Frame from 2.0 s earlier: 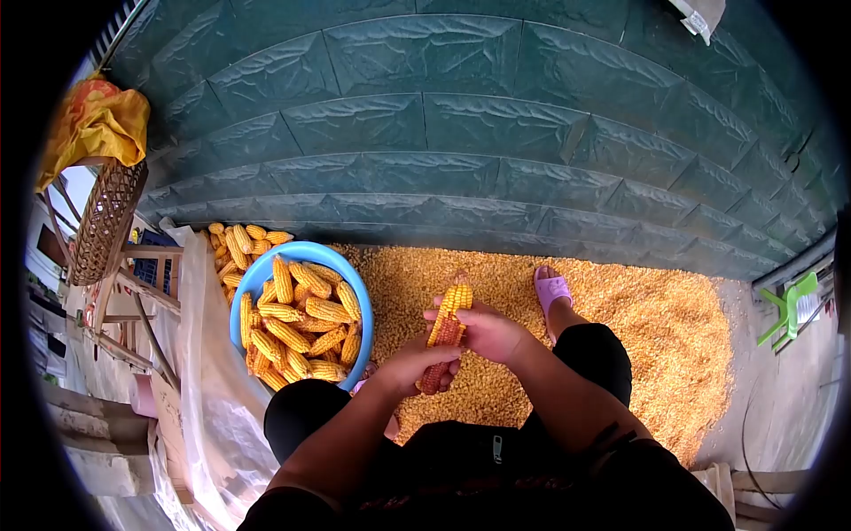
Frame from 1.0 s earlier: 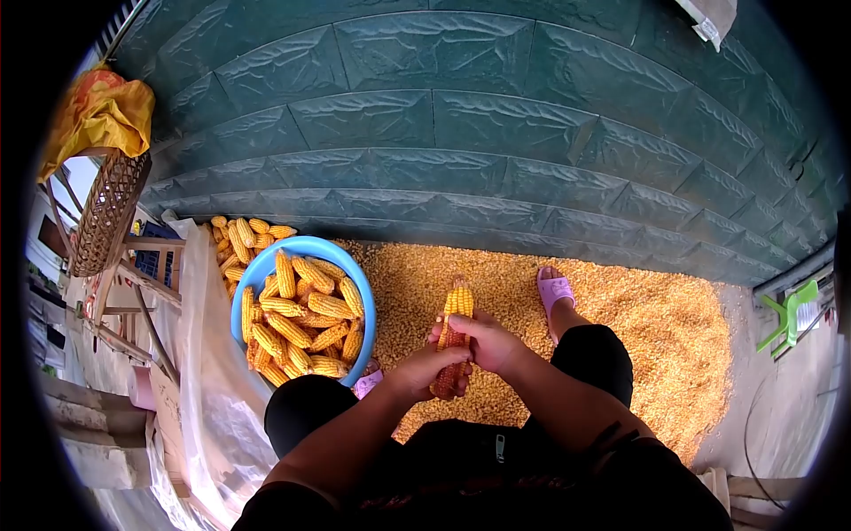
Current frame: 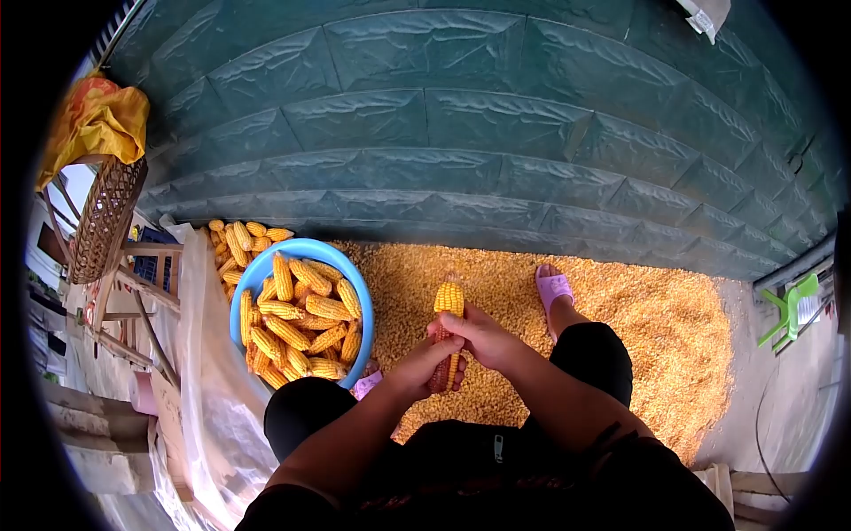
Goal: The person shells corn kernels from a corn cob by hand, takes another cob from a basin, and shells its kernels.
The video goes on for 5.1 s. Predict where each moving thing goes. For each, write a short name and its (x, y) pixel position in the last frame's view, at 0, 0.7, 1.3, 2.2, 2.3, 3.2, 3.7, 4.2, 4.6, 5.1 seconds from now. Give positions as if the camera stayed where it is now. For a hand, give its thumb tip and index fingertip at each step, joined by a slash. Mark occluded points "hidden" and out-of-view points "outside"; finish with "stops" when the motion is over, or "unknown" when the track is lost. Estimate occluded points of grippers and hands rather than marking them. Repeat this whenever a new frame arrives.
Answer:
left hand: (458, 337)/(462, 343) (466, 342)/(466, 348) (462, 351)/(461, 354) (463, 350)/(454, 351) (461, 347)/(451, 347) (458, 353)/(429, 342) (454, 350)/(430, 332) (455, 347)/(431, 332) (452, 351)/(428, 333) (467, 356)/(452, 335)
right hand: (446, 316)/(438, 318) (456, 301)/(445, 309) (444, 327)/(449, 307) (445, 323)/(443, 312) (442, 326)/(444, 314) (444, 321)/(447, 316) (449, 312)/(448, 318) (447, 317)/(449, 310) (447, 316)/(451, 317) (458, 313)/(446, 300)

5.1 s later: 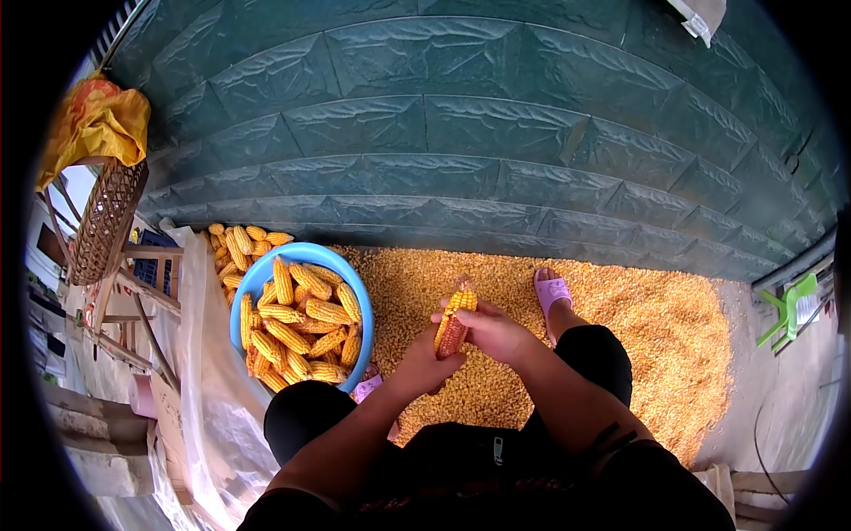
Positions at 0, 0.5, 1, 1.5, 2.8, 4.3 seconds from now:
left hand: (466, 358)/(451, 338) (457, 357)/(440, 333) (462, 363)/(459, 359) (464, 359)/(465, 361) (462, 367)/(462, 370) (461, 356)/(446, 340)

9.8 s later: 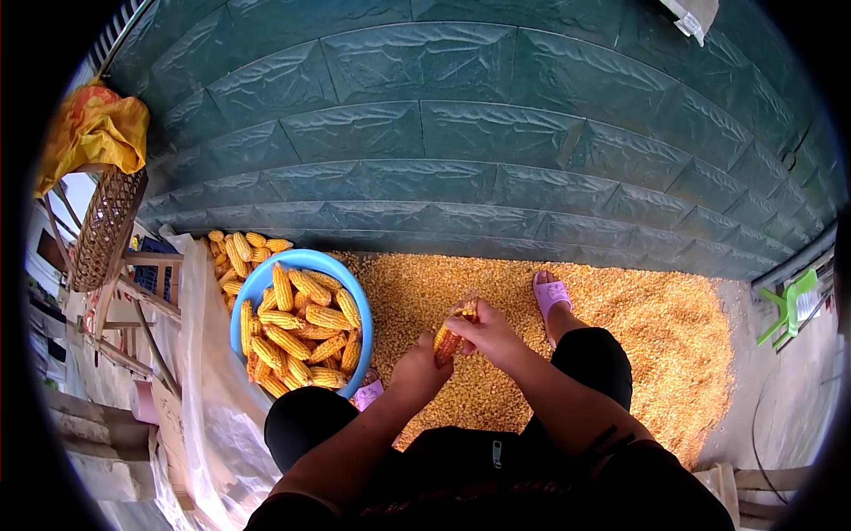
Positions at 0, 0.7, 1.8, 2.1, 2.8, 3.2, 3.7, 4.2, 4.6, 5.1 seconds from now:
partly shelled corn cob: (448, 341) (448, 336) (423, 355) (433, 347) (434, 341) (432, 340) (430, 341) (430, 342) (424, 344) (420, 347)
left hand: (449, 363)/(430, 348) (459, 356)/(443, 345) (393, 307)/(403, 320) (405, 312)/(413, 317) (401, 307)/(416, 305) (404, 311)/(414, 301) (400, 306)/(421, 302) (402, 310)/(412, 311) (391, 311)/(419, 308) (382, 309)/(417, 314)
right hand: (452, 315)/(454, 317) (453, 324)/(456, 310) (423, 391)/(423, 379) (436, 381)/(434, 372) (438, 378)/(434, 369) (434, 377)/(434, 363) (431, 375)/(442, 349) (427, 382)/(429, 366) (426, 377)/(433, 358) (422, 357)/(422, 347)

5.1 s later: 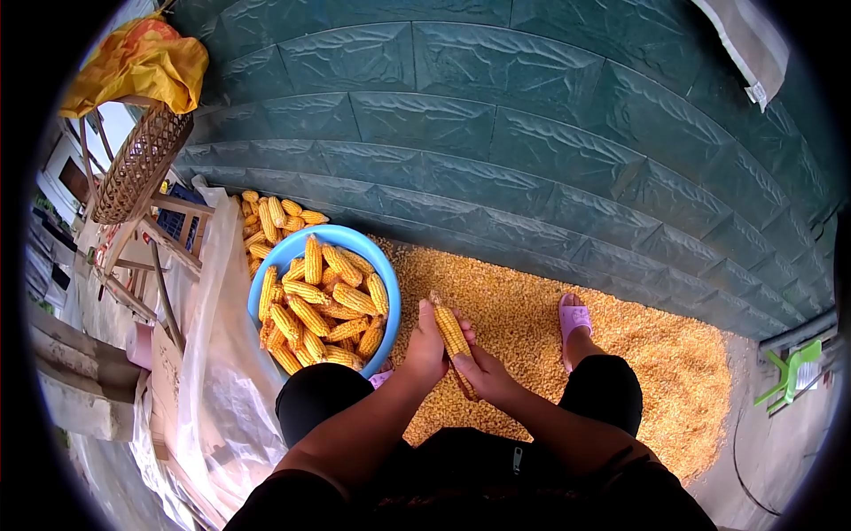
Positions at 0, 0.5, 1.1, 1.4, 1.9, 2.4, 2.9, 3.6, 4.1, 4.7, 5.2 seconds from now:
partly shelled corn cob: (455, 345) (468, 337) (468, 342) (462, 345) (468, 332) (480, 325) (481, 324) (495, 317) (507, 311) (514, 314) (502, 308)
left hand: (425, 301)/(458, 313) (442, 305)/(455, 305) (446, 304)/(463, 309) (428, 295)/(454, 309) (440, 296)/(465, 303) (458, 288)/(488, 313) (465, 291)/(473, 307) (483, 316)/(483, 330) (497, 327)/(502, 320) (492, 316)/(503, 319) (485, 317)/(490, 328)
right hand: (457, 355)/(454, 345) (481, 337)/(467, 355) (483, 339)/(462, 353) (475, 346)/(465, 363) (482, 332)/(465, 347) (481, 334)/(474, 322) (490, 325)/(469, 335) (502, 317)/(483, 328) (511, 312)/(490, 328) (524, 302)/(498, 315) (499, 314)/(496, 330)

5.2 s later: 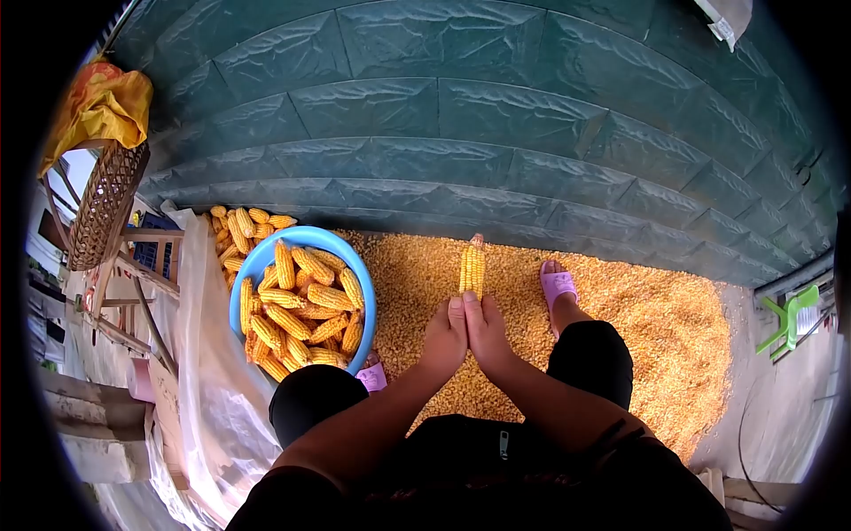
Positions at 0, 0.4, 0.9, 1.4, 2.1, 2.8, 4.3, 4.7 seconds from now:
partly shelled corn cob: (471, 288) (475, 295) (472, 302) (473, 299) (444, 309) (443, 319) (444, 313) (437, 319)
left hand: (453, 300)/(463, 310) (459, 301)/(463, 318) (458, 308)/(456, 319) (460, 309)/(462, 316) (420, 279)/(448, 295) (414, 279)/(435, 294) (405, 268)/(429, 281) (405, 273)/(423, 281)
right hand: (468, 296)/(469, 312) (471, 297)/(467, 310) (470, 298)/(466, 319) (473, 292)/(468, 308) (444, 318)/(445, 325) (446, 323)/(439, 333) (456, 319)/(448, 332) (444, 332)/(446, 338)

